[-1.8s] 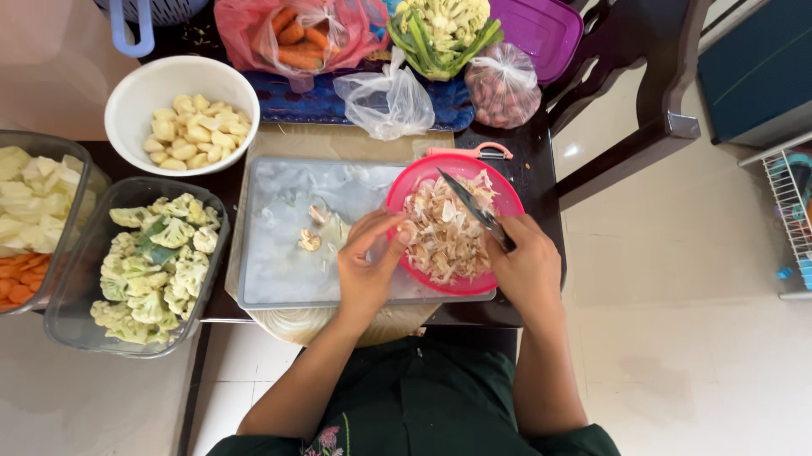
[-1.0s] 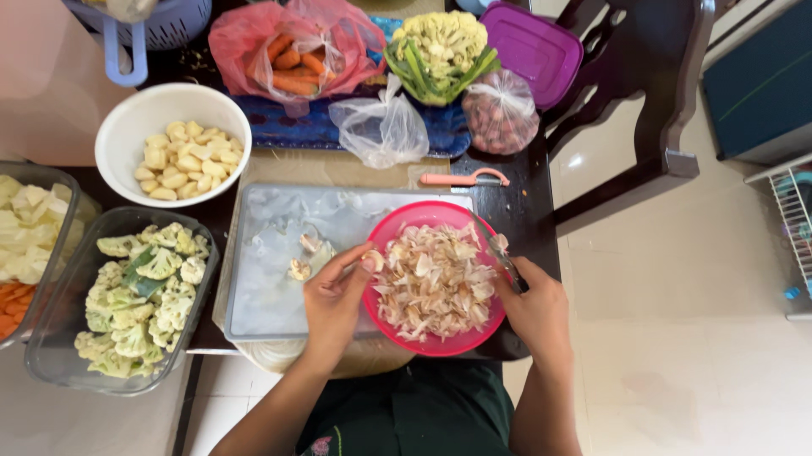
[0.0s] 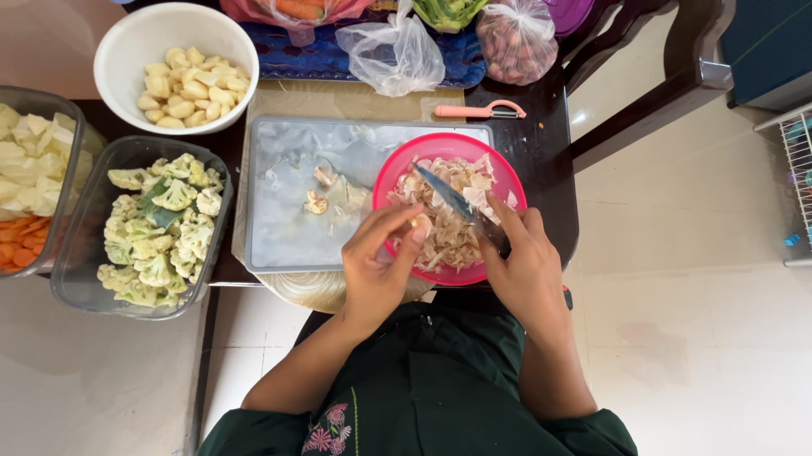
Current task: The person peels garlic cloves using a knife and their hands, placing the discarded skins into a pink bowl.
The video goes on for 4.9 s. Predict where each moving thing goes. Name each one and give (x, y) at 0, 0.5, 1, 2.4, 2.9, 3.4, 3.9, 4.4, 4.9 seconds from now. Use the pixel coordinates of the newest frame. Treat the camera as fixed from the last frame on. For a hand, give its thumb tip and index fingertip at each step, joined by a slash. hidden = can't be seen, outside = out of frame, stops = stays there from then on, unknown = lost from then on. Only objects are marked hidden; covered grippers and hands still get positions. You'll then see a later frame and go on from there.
knife with red and black handle: (480, 220) (482, 209) (481, 220) (453, 247) (442, 246) (476, 219) (452, 243) (450, 252) (463, 228)
left hand: (422, 229)/(419, 209) (430, 223)/(431, 198) (426, 213)/(440, 194) (434, 227)/(437, 205) (438, 234)/(425, 215) (422, 224)/(419, 189) (431, 238)/(430, 208) (425, 229)/(422, 197) (422, 231)/(418, 198)
right hand: (483, 238)/(492, 194) (484, 226)/(486, 194) (477, 231)/(501, 177) (456, 265)/(458, 215) (447, 266)/(447, 226) (478, 241)/(479, 208) (451, 264)/(454, 220) (458, 270)/(454, 220) (469, 249)/(466, 211)

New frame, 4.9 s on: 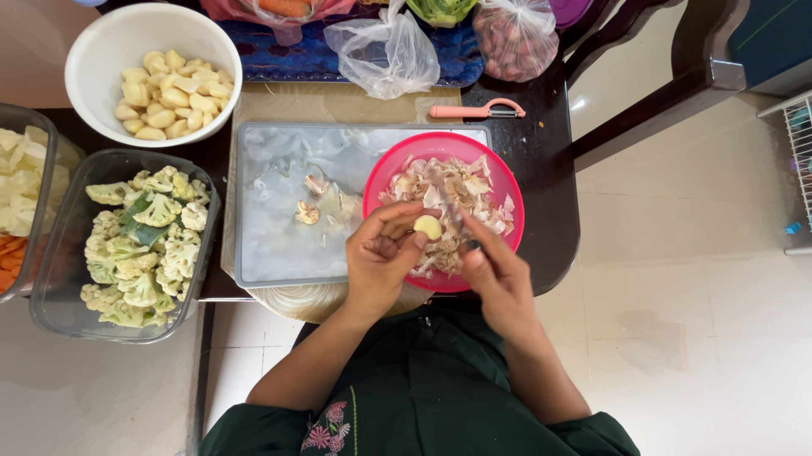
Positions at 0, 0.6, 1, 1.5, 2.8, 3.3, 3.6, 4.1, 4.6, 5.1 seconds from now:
knife with red and black handle: (463, 233) (478, 235) (473, 240) (479, 239) (487, 254) (469, 246) (457, 258) (454, 258) (451, 243) (475, 226)
left hand: (421, 236)/(417, 203) (413, 234)/(392, 188) (420, 231)/(419, 204) (425, 236)/(421, 214) (427, 241)/(429, 217) (424, 237)/(424, 214) (425, 238)/(424, 212) (422, 236)/(423, 212) (423, 232)/(419, 192) (421, 231)/(401, 181)
right hand: (470, 255)/(466, 214) (462, 240)/(464, 233) (458, 240)/(468, 232) (461, 241)/(473, 236) (475, 250)/(478, 223) (467, 264)/(463, 211) (456, 273)/(452, 225) (454, 273)/(444, 231) (463, 263)/(443, 231) (465, 245)/(483, 202)

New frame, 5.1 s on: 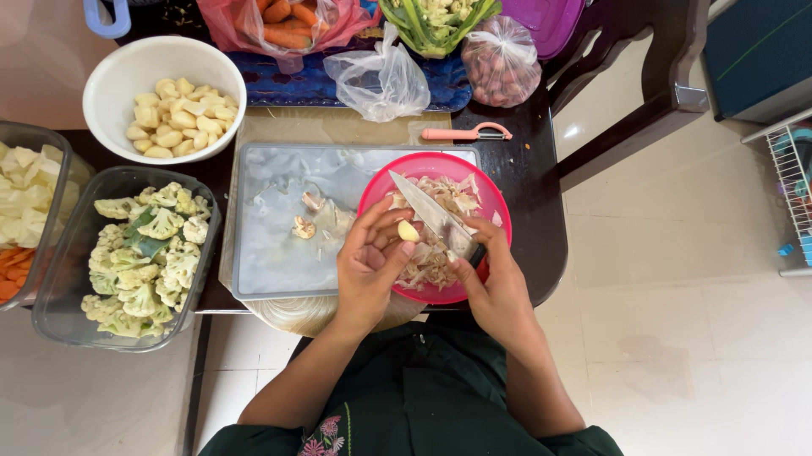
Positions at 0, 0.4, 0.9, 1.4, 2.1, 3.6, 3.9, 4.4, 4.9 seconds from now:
knife with red and black handle: (462, 241) (463, 236) (473, 229) (477, 217) (483, 210) (487, 207) (496, 215) (492, 239) (493, 238)
garlic clove: (312, 201) (312, 201) (312, 201) (312, 201) (312, 201) hidden hidden (386, 217) (422, 236)
left hand: (410, 245)/(392, 198) (408, 248)/(380, 201) (412, 251)/(384, 210) (419, 256)/(385, 213) (423, 251)/(387, 203) (330, 184)/(305, 192) (329, 183)/(312, 186) (390, 219)/(391, 192) (421, 247)/(421, 221)
right hand: (453, 259)/(469, 218) (454, 261)/(445, 250) (442, 254)/(451, 243) (445, 242)/(449, 229) (448, 233)/(459, 224) (468, 259)/(473, 209) (473, 263)/(488, 205) (507, 272)/(516, 200) (490, 257)/(469, 221)

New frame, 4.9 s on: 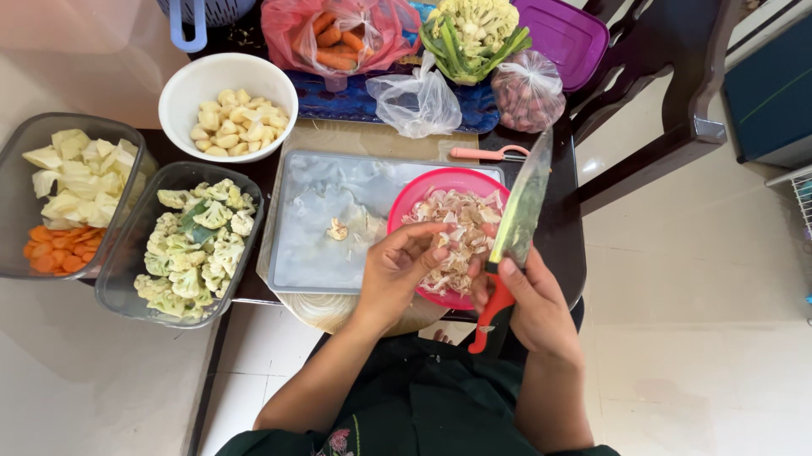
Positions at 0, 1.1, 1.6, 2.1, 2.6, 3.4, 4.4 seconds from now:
knife with red and black handle: (510, 247) (463, 264) (464, 267) (463, 284) (462, 274) (493, 254) (496, 217)
garlic clove: (443, 243) (457, 244) (457, 251) (456, 259) (464, 261) (474, 244) (452, 236)
left hand: (442, 253)/(443, 229) (452, 255)/(455, 232) (454, 261)/(446, 242) (448, 266)/(454, 251) (459, 263)/(464, 245) (466, 255)/(473, 231) (447, 245)/(455, 224)
right hand: (507, 264)/(489, 231) (467, 283)/(470, 240) (467, 283)/(465, 242) (468, 303)/(468, 267) (468, 295)/(473, 267) (513, 255)/(499, 256) (494, 230)/(498, 212)

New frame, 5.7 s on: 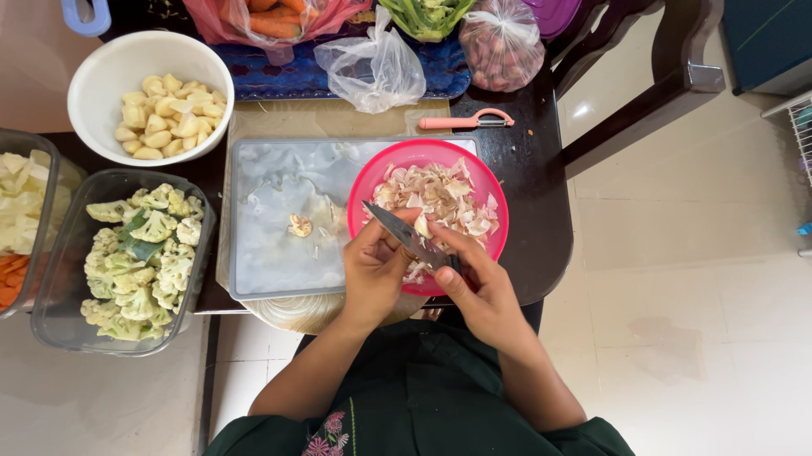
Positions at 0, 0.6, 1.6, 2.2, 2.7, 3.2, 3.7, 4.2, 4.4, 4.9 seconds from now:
knife with red and black handle: (433, 256) (445, 234) (440, 244) (427, 249) (447, 237) (431, 244) (442, 235) (442, 239) (439, 242) (464, 218)
garlic clove: (421, 225) (423, 226) (421, 231) (417, 226) (422, 229) (423, 226) (424, 226) (416, 219) (412, 225) (403, 220)
left hand: (417, 239)/(416, 211) (419, 240)/(418, 213) (415, 243)/(414, 220) (415, 241)/(414, 217) (415, 243)/(416, 215) (419, 240)/(420, 220) (415, 235)/(419, 210) (416, 232)/(405, 196) (417, 233)/(410, 207) (404, 235)/(402, 203)
right hand: (436, 271)/(433, 226) (458, 251)/(444, 217) (455, 253)/(435, 226) (437, 268)/(434, 224) (466, 248)/(436, 227) (448, 261)/(440, 219) (458, 249)/(438, 222) (452, 244)/(434, 221) (452, 249)/(432, 228) (473, 229)/(465, 204)

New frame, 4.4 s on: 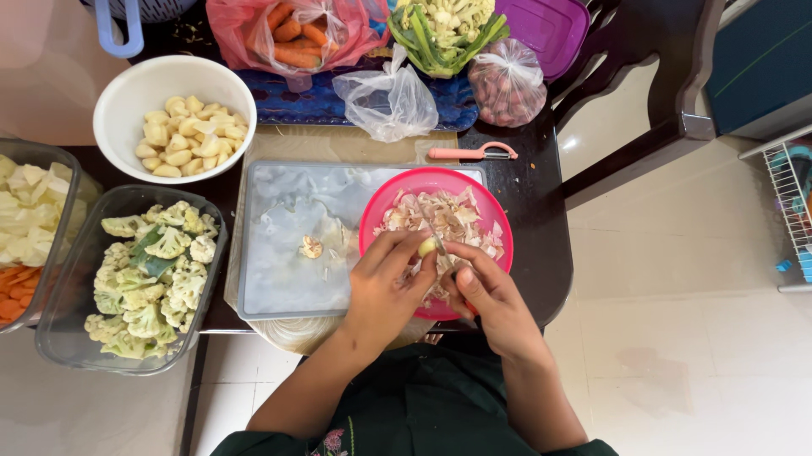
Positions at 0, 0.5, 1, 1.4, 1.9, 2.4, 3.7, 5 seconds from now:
knife with red and black handle: (450, 263) (474, 242) (462, 262) (446, 272) (435, 275) (459, 240) (451, 267) (474, 236)
garlic clove: (428, 247) (418, 241) (410, 235) (410, 245) (416, 243) (425, 253) (420, 250) (428, 247)
left hand: (432, 255)/(427, 230) (419, 256)/(417, 225) (409, 245)/(406, 219) (409, 248)/(409, 230) (410, 253)/(415, 233) (422, 258)/(428, 235) (419, 258)/(420, 232) (424, 256)/(427, 228)
right hand: (464, 271)/(443, 250) (484, 252)/(475, 228) (472, 267)/(449, 246) (447, 290)/(451, 240) (437, 294)/(436, 247) (466, 264)/(467, 230) (459, 288)/(461, 239) (482, 259)/(482, 224)

